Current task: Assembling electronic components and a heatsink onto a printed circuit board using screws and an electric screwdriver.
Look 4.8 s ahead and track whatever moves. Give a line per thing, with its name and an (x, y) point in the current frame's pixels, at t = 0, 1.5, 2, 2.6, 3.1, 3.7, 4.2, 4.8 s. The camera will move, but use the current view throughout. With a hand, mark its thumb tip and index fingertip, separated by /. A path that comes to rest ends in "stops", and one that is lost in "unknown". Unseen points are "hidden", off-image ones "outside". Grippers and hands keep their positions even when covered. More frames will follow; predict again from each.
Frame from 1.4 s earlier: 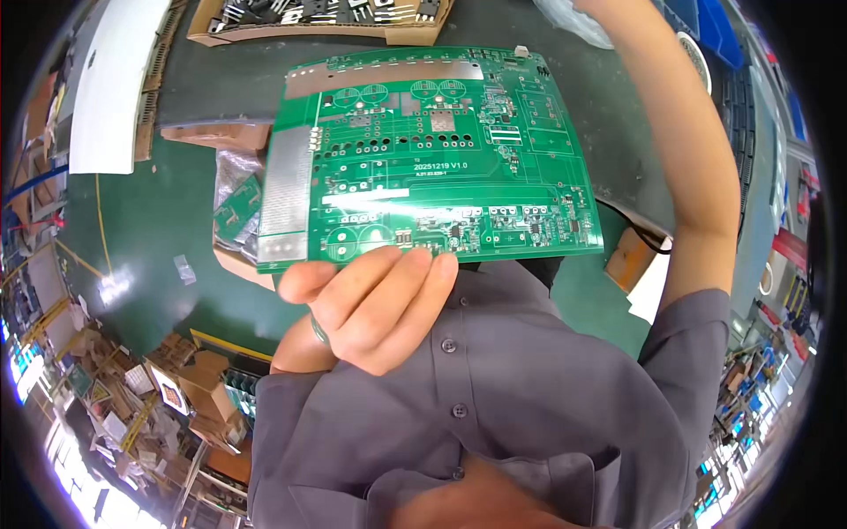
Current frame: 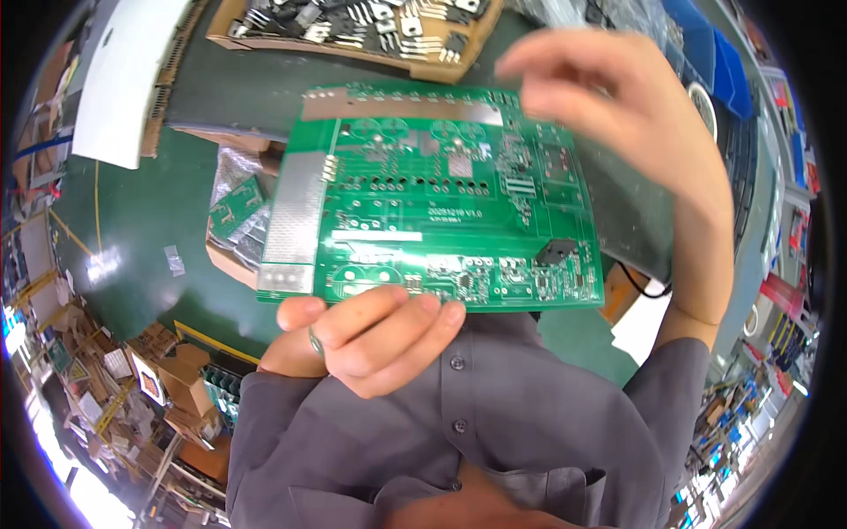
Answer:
black three-legged transistor: (556, 251) hidden (570, 251) (579, 252) hidden hidden (573, 246) (568, 243)
black three-legged transistor: hidden (540, 231) (535, 248) (546, 246) hidden hidden (542, 242) (539, 239)
left hand: (435, 336)/(459, 309) (448, 329)/(472, 310) (442, 340)/(466, 311) (445, 332)/(470, 307) (444, 327)/(466, 304) (443, 325)/(467, 304) (444, 317)/(469, 303) (441, 324)/(469, 311)
right hand: (525, 104)/(503, 71) (514, 252)/(573, 231) (508, 116)/(507, 100) (470, 43)/(487, 33) (529, 225)/(505, 214) (511, 246)/(476, 211) (427, 18)/(415, 14) outside

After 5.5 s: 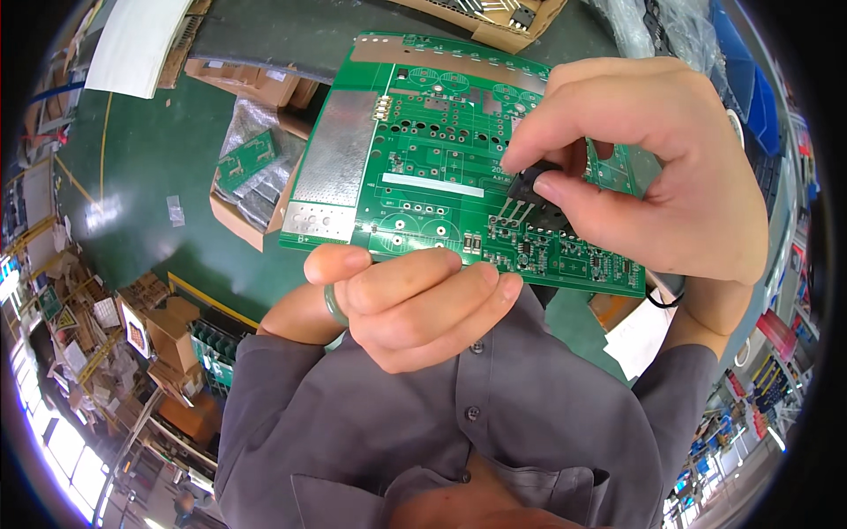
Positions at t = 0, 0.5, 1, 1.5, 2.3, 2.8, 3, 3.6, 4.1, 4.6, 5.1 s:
green printed circuit board: (463, 159) (468, 152) (506, 162) (523, 169) (494, 160) (487, 160) (494, 156) (521, 164) (511, 169) (500, 172) (536, 190)
black three-legged transistor: hidden hidden (607, 249) (633, 250) hidden hidden hidden hidden (557, 246) (517, 242) (542, 255)
black three-legged transistor: hidden hidden (579, 242) (609, 242) hidden hidden hidden hidden (533, 237) (495, 235) (524, 248)
black three-legged transistor: (551, 218) (549, 226) (548, 232) (580, 235) hidden hidden hidden hidden (506, 229) (472, 228) (506, 242)
black three-legged transistor: (533, 184) (501, 216) (512, 223) (545, 228) hidden hidden hidden hidden (477, 222) (448, 222) (486, 235)
black four-pin bridge rectifier: hidden hidden hidden (652, 28) (495, 197) (488, 193) (490, 200) (448, 202) (424, 203) (406, 209) (452, 220)
left hand: (472, 293)/(504, 284) (462, 297)/(498, 279) (470, 303)/(503, 279) (499, 303)/(536, 287) (518, 301)/(546, 286) (511, 296)/(541, 287) (520, 299)/(548, 284) (464, 283)/(484, 265) (454, 274)/(478, 267) (430, 265)/(449, 260) (464, 278)/(483, 270)
right hand: (558, 186)/(523, 172) (524, 223)/(509, 201) (645, 34)/(638, 11) (664, 44)/(647, 25) (528, 199)/(494, 173) (516, 187)/(484, 168) (520, 202)/(491, 181) (487, 249)/(482, 216) (706, 40)/(700, 30) (785, 229)/(786, 219) (756, 278)/(765, 262)

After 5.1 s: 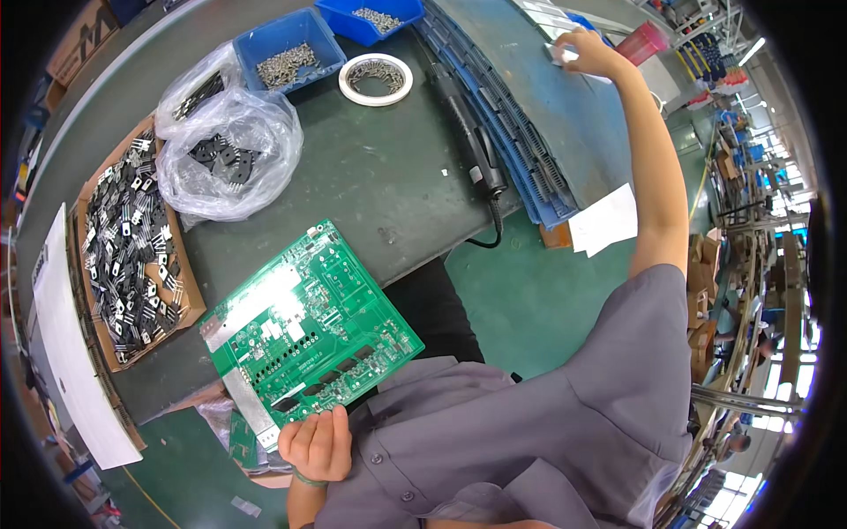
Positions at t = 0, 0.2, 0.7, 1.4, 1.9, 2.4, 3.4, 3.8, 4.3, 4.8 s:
green printed circuit board: (310, 333) (309, 330) (311, 329) (311, 330) (305, 331) (314, 350) (292, 344) (290, 344) (281, 352) (346, 449)
black three-legged transistor: (364, 353) (363, 352) (366, 351) (370, 346) (384, 325) (380, 326) (373, 327) (367, 327) (358, 328) (415, 393)
black three-legged transistor: (347, 365) (346, 363) (349, 362) (350, 359) (367, 338) (361, 341) (364, 334) (360, 332) (349, 333) (397, 402)
black three-legged transistor: (331, 377) (329, 376) (332, 374) (332, 372) (348, 352) (340, 356) (352, 340) (350, 339) (336, 339) (376, 414)
black three-legged transistor: (314, 389) (313, 388) (313, 387) (313, 385) (328, 368) (320, 373) (338, 350) (338, 348) (322, 347) (351, 426)
black four-pin bridge rectifier: (286, 405) (284, 403) (284, 401) (283, 401) (291, 390) (282, 396) (306, 368) (309, 368) (290, 369) (302, 451)
aluminium heatsink bar: (577, 62) (546, 71) (548, 67) (555, 75) (332, 206) (323, 251) (309, 336) (312, 331) (288, 343) (321, 415)
left hand: (333, 420)/(335, 406) (331, 421)/(335, 404) (331, 421)/(336, 404) (331, 418)/(334, 404) (345, 414)/(349, 397) (339, 415)/(345, 402) (352, 404)/(352, 392) (355, 399)/(355, 391) (344, 402)/(340, 385) (372, 461)/(368, 459)
right hand: (569, 68)/(556, 49) (553, 79)/(543, 47) (575, 96)/(567, 68) (588, 86)/(578, 75) (402, 196)/(382, 173) unknown

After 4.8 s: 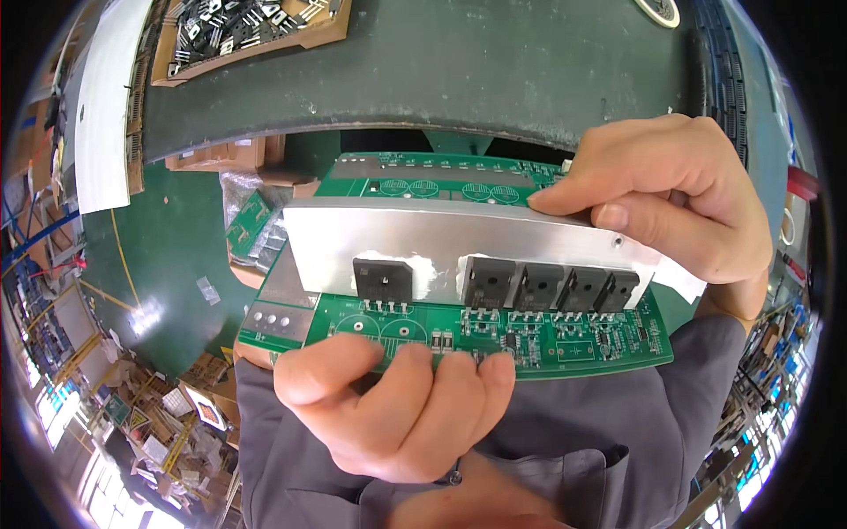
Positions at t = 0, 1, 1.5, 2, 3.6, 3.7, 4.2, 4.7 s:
green printed circuit board: (457, 311) (455, 159) (454, 159) (465, 161) (504, 162) (504, 163) (501, 165) (497, 163)
black three-legged transistor: (617, 291) hidden hidden (546, 143) (545, 148) (543, 148) hidden hidden
black three-legged transistor: (582, 288) (530, 137) (529, 139) (522, 142) (523, 145) (522, 145) hidden hidden
black three-legged transistor: (539, 286) (505, 133) (504, 134) (495, 136) (500, 140) (497, 140) hidden hidden
black three-legged transistor: (488, 282) (477, 130) (476, 130) (468, 128) (475, 131) (473, 132) hidden hidden
black four-pin bridge rectifier: (384, 280) (423, 128) (422, 124) hidden hidden hidden hidden hidden
aluminium heatsink bar: (470, 245) (465, 114) (464, 113) (469, 119) (479, 122) (477, 122) (473, 121) (480, 119)
left hand: (475, 344)/(493, 343) (466, 176)/(487, 145) (471, 181)/(491, 140) (461, 181)/(492, 142) (471, 171)/(491, 144) (473, 174)/(490, 148) (447, 166)/(475, 141) (448, 164)/(478, 139)
right hand: (605, 213)/(549, 191) (549, 123)/(518, 111) (550, 128)/(519, 118) (591, 105)/(570, 90) unknown

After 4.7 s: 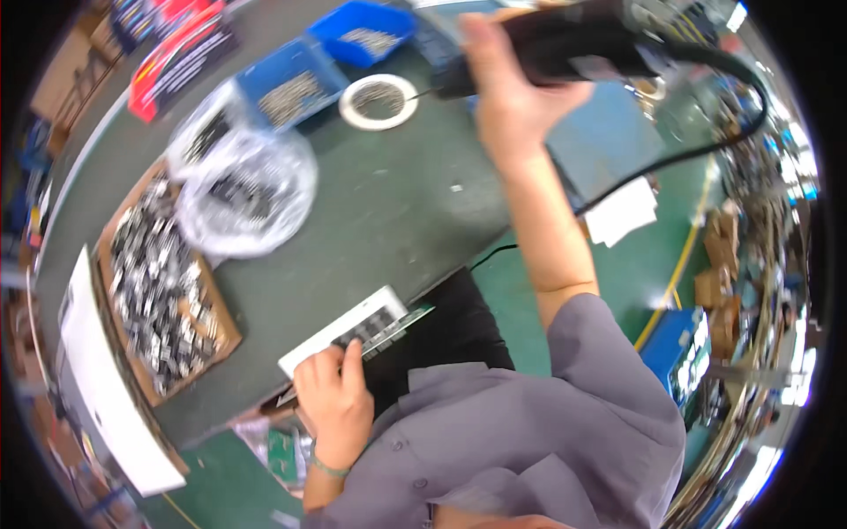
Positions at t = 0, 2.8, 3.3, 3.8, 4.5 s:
green printed circuit board: (373, 346) (355, 362) (354, 362) (368, 351) (369, 347)
black electric screwdriver: (556, 50) hidden hidden (526, 109) (467, 50)
left hand: (348, 370)/(350, 345) (364, 365)/(357, 347) (363, 369)/(352, 346) (361, 376)/(352, 346) (360, 369)/(354, 345)

